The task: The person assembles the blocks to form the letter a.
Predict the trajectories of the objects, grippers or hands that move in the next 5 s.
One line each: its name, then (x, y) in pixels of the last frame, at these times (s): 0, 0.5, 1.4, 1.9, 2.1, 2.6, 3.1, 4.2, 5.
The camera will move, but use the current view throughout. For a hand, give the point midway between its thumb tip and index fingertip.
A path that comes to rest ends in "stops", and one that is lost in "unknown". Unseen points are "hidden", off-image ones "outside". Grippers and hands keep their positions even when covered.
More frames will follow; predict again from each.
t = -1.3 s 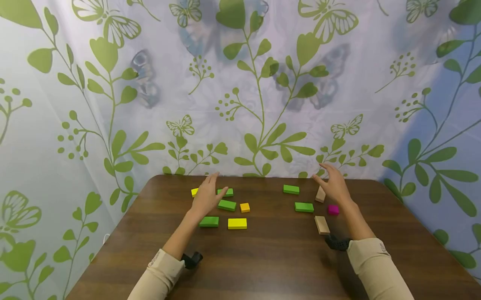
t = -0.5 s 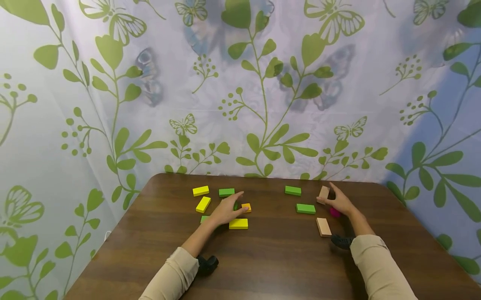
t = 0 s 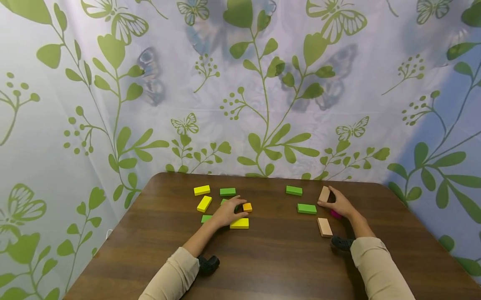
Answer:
small orange block: (247, 207) (248, 208) (265, 220) (255, 221) (254, 222) (259, 225) (265, 220) stops
tan wooden block: (324, 195) (324, 196) (279, 196) (268, 205) stops
left hand: (251, 208) (250, 209) (267, 219) (257, 221) (256, 222) (261, 225) (267, 220) (267, 218) (233, 203)
right hand: (328, 195) (330, 195) (283, 195) (271, 206) (270, 206) (271, 203) (271, 203) (271, 204) (271, 211)

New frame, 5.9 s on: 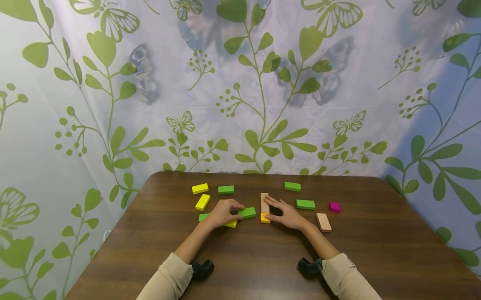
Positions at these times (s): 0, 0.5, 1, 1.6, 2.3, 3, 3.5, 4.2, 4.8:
green block: (247, 213) (251, 220) (250, 224) (262, 233) (265, 232) stops
left hand: (247, 214) (252, 223) (255, 225) (266, 235) (267, 231) stops

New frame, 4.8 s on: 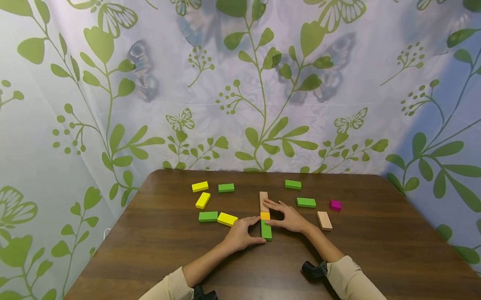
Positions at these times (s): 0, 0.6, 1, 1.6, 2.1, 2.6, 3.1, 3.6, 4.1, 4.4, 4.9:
green block: (226, 187) (226, 187) (226, 187) (230, 188) (249, 193) stops
left hand: (267, 229) (256, 208) (233, 184) (234, 188) (253, 192) (255, 192) (255, 192) (241, 187) (204, 181) (197, 186) (199, 189)

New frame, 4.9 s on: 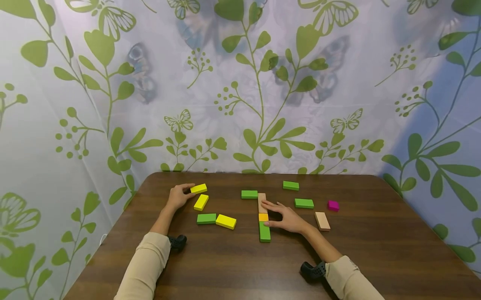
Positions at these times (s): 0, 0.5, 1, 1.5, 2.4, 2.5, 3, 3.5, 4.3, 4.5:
yellow block: (198, 188) (217, 187) (231, 191) stops
yellow block: (201, 202) (201, 202) (201, 202) (201, 202) (201, 202) (201, 202) (201, 202) (204, 196) (247, 210) (247, 210)
left hand: (197, 189) (217, 188) (230, 191) (232, 192) (231, 191) (228, 190) (208, 194) (211, 196) (254, 211) (253, 211)

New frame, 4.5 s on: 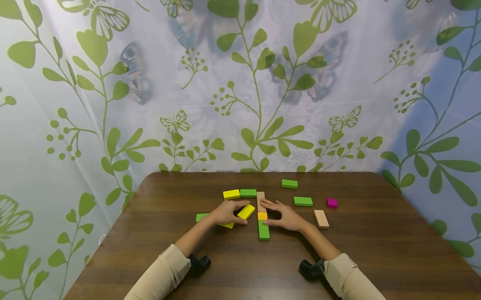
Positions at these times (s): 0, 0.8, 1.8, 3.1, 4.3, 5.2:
green block: (201, 217) (201, 217) (201, 217) hidden (207, 217) (208, 226)
left hand: (252, 213) (248, 215) (250, 216) (232, 219) (217, 216) (213, 226)

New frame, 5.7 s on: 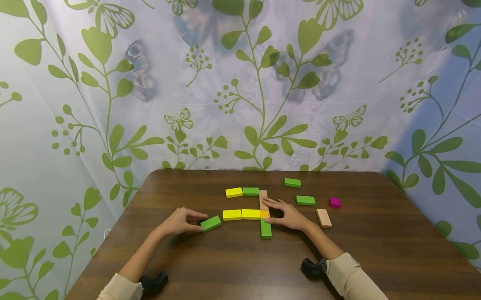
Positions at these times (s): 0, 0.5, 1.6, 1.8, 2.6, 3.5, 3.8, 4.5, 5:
left hand: (208, 224) (205, 232) (219, 228) (219, 228) (231, 216) (231, 217) (228, 219) (220, 231) (219, 230)

